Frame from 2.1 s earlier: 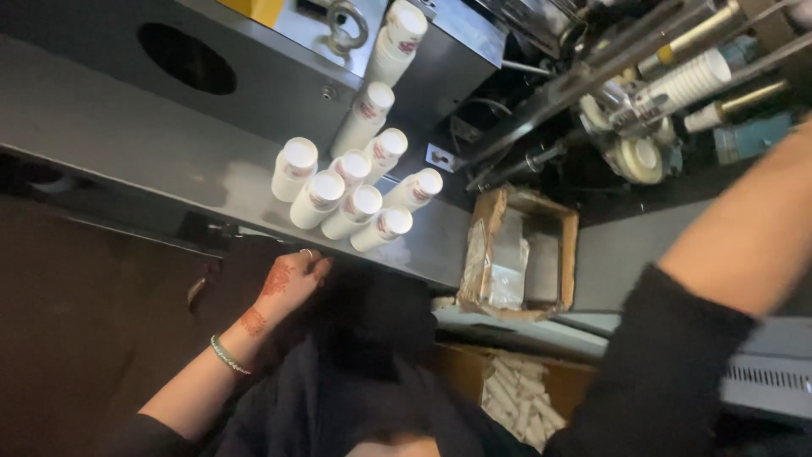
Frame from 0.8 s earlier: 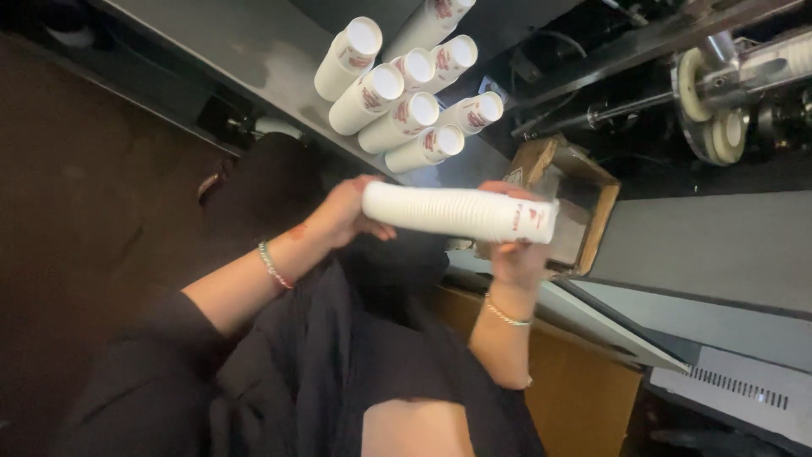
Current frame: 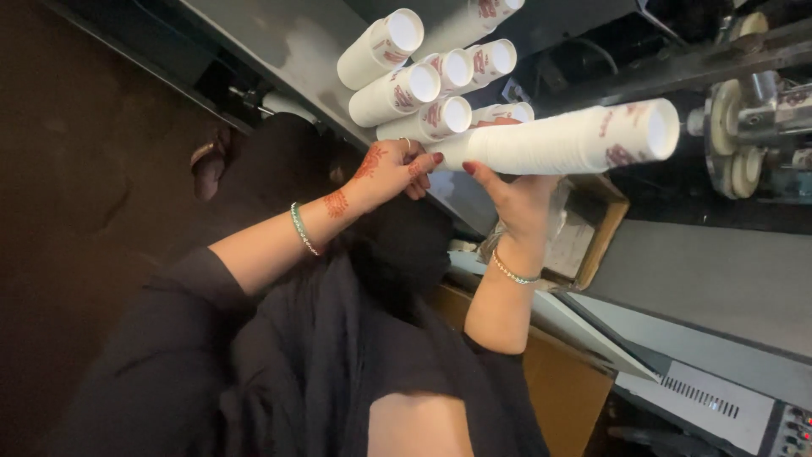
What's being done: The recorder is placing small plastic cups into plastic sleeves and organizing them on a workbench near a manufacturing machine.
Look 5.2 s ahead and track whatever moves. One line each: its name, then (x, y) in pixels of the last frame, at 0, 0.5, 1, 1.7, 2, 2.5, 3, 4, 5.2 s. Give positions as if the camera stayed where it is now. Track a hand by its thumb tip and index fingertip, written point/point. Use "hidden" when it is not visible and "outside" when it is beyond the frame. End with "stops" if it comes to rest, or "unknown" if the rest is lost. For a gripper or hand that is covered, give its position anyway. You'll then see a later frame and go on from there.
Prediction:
stack of white printed cups: (552, 143) (543, 142) (486, 184) (475, 170) (462, 151) (464, 151) (466, 130) stops
short stack of white cups: hidden hidden hidden hidden hidden hidden (526, 156) (500, 149) (500, 149)
clear plastic sleeve: hidden hidden hidden hidden hidden hidden hidden (599, 198) (468, 257)
left hand: (438, 157)/(428, 173) (445, 160)/(435, 178) (457, 198)/(453, 157) (427, 185)/(425, 173) (430, 165)/(418, 169) (438, 168)/(424, 184) (440, 186)/(425, 195) (468, 198)/(455, 206) (463, 197)/(454, 211)
right hand: (460, 163)/(488, 130) (461, 160)/(486, 125) (447, 200)/(461, 173) (471, 181)/(506, 152) (459, 167)/(492, 131) (460, 167)/(491, 132) (519, 159)/(547, 150) (609, 213)/(604, 211) (478, 203)/(472, 206)

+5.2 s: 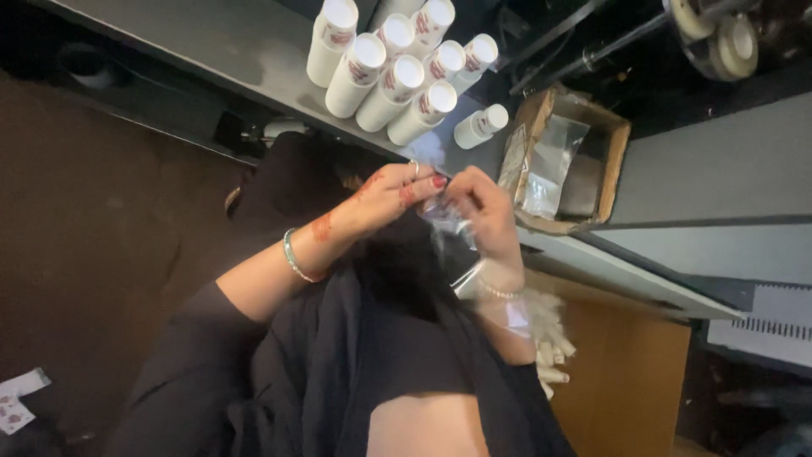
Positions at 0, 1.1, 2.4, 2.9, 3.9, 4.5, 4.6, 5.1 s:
stack of white printed cups: (421, 113) (411, 192) hidden hidden hidden hidden hidden hidden
stack of white printed cups: (440, 66) (440, 66) (440, 66) (440, 66) (440, 66) (414, 117) (413, 121) (420, 117)
clear plastic sleeve: (459, 241) (413, 215) hidden hidden hidden hidden hidden hidden
clear plastic sleeve: hidden hidden hidden (549, 167) (433, 206) (403, 232) (408, 233) (427, 205)
left hand: (439, 184)/(435, 200) (393, 154)/(392, 151) (461, 200)/(453, 202) (431, 185)/(426, 187) (421, 181)/(419, 176) (397, 194)/(395, 193) (401, 195)/(403, 193) (424, 183)/(435, 160)
right hand: (455, 186)/(453, 191) (428, 141)/(428, 136) (576, 177)/(576, 173) (556, 153)/(560, 150) (448, 210)/(436, 208) (433, 115)/(448, 100) (434, 128)/(447, 109) (442, 195)/(442, 195)

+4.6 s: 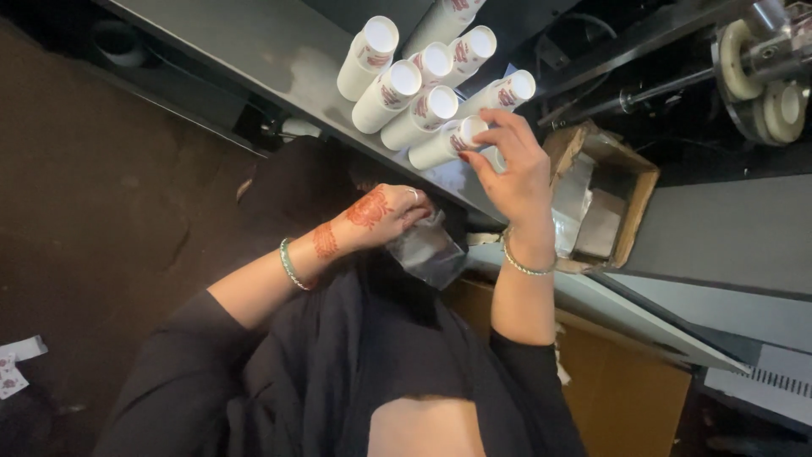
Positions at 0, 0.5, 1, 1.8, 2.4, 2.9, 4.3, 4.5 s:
stack of white printed cups: (447, 145) (454, 141) (454, 141) (440, 192) (461, 255) (532, 272) hidden hidden
clear plastic sleeve: (428, 251) (452, 228) (456, 273) (447, 193) (461, 252) (529, 272) hidden hidden
clear plastic sleeve: hidden hidden hidden hidden hidden hidden (481, 239) (457, 227)
left hand: (425, 214)/(427, 211) (451, 205)/(465, 185) (453, 238)/(447, 234) (407, 175)/(408, 174) (475, 234)/(477, 214) (487, 247)/(487, 238) (485, 211)/(483, 209) (465, 194)/(448, 198)
right hand: (467, 153)/(483, 137) (468, 221)/(468, 220) (452, 194)/(455, 201) (449, 174)/(451, 163) (516, 202)/(520, 202) (541, 285)/(556, 281) (513, 241)/(508, 238) (517, 165)/(519, 166)

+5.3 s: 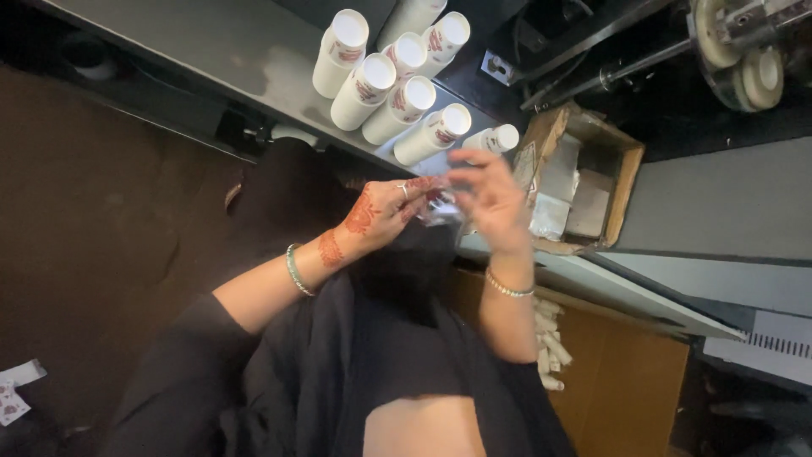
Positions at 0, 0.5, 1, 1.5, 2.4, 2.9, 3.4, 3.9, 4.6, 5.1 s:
stack of white printed cups: (431, 135) (431, 135) (431, 135) (430, 157) (433, 267) (564, 327) hidden hidden hidden hidden
clear plastic sleeve: (438, 209) (431, 227) (443, 206) (447, 164) (431, 269) (564, 327) hidden hidden hidden hidden
clear plastic sleeve: hidden hidden hidden hidden hidden hidden hidden (584, 197) (476, 278) (474, 284)
left hand: (423, 204)/(445, 186) (435, 199)/(432, 207) (437, 202)/(435, 198) (396, 158)/(397, 160) (458, 248)/(454, 223) (454, 212)/(452, 210) (440, 208)/(436, 206) (463, 220)/(461, 219) (498, 289)/(510, 264) (462, 256)/(463, 253)
right hand: (451, 191)/(455, 167) (458, 206)/(453, 211) (452, 164)/(454, 168) (428, 151)/(432, 141) (485, 221)/(493, 219) (578, 300)/(581, 299) (560, 181)/(559, 173) (546, 212)/(541, 212) (472, 294)/(468, 284) (495, 316)/(490, 305)

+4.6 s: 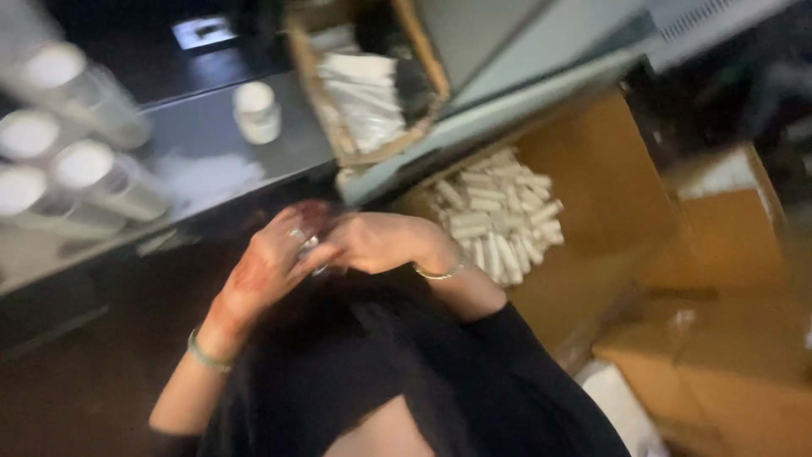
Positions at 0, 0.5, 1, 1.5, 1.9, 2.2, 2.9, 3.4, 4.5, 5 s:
stack of white printed cups: (89, 91) (89, 91) (89, 91) (89, 91) (89, 91) (89, 91) (89, 91) (86, 75) (169, 140) (252, 201)
clear plastic sleeve: (317, 254) (318, 261) (299, 259) (322, 261) (268, 259) (270, 266) (259, 248) (247, 265) (158, 152) (234, 204)
left hand: (333, 249)/(323, 220) (291, 247)/(293, 241) (271, 239)/(261, 249) (285, 247)/(285, 241) (268, 244)/(255, 214) (255, 238)/(254, 231) (248, 245)/(246, 245) (202, 256)/(211, 275) (120, 179)/(124, 177) (190, 215)/(190, 213)
right hand: (337, 263)/(326, 259) (352, 271)/(341, 268) (325, 98)/(328, 93) (309, 138)/(304, 128) (269, 258)/(250, 233) (277, 243)/(270, 244) (225, 223)/(234, 227) (49, 83)/(35, 51) (135, 106)/(134, 106) (201, 160)/(198, 165)

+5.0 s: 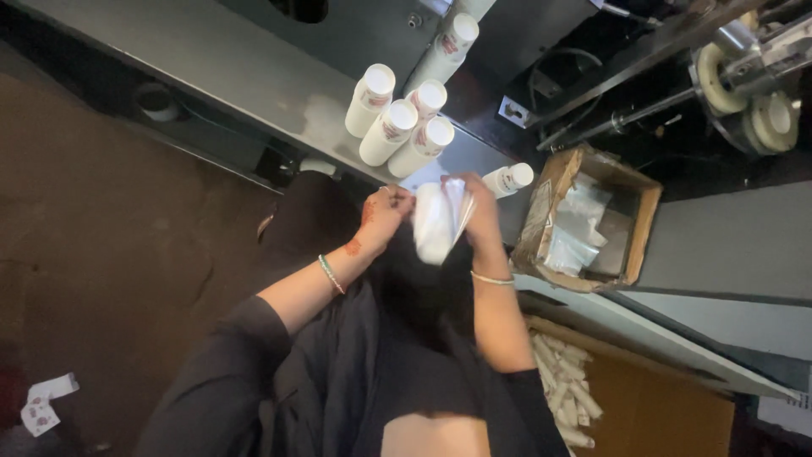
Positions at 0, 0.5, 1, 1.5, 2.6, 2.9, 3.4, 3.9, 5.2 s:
stack of white printed cups: (433, 223) (445, 276) (515, 301) hidden hidden hidden hidden hidden hidden
stack of white printed cups: (425, 102) (425, 102) (425, 102) (425, 102) (425, 102) (431, 103) (443, 110) (454, 171) (454, 171)
clear plastic sleeve: (441, 221) (450, 274) (521, 302) hidden hidden hidden hidden hidden hidden
clear plastic sleeve: hidden hidden hidden hidden (456, 255) (422, 267) (431, 272) (448, 281) (492, 186)
left hand: (412, 201)/(411, 198) (466, 240)/(471, 232) (489, 276)/(493, 264) (474, 251)/(468, 249) (449, 214)/(430, 221) (440, 240)/(418, 241) (441, 251)/(422, 248) (446, 261)/(457, 256) (455, 181)/(459, 179)
right hand: (459, 183)/(454, 183) (499, 225)/(497, 224) (532, 316)/(545, 314) (587, 224)/(585, 224) (485, 226)/(480, 224) (442, 117)/(451, 104) (447, 106)/(462, 97) (483, 185)/(495, 175) (500, 152)/(501, 153)

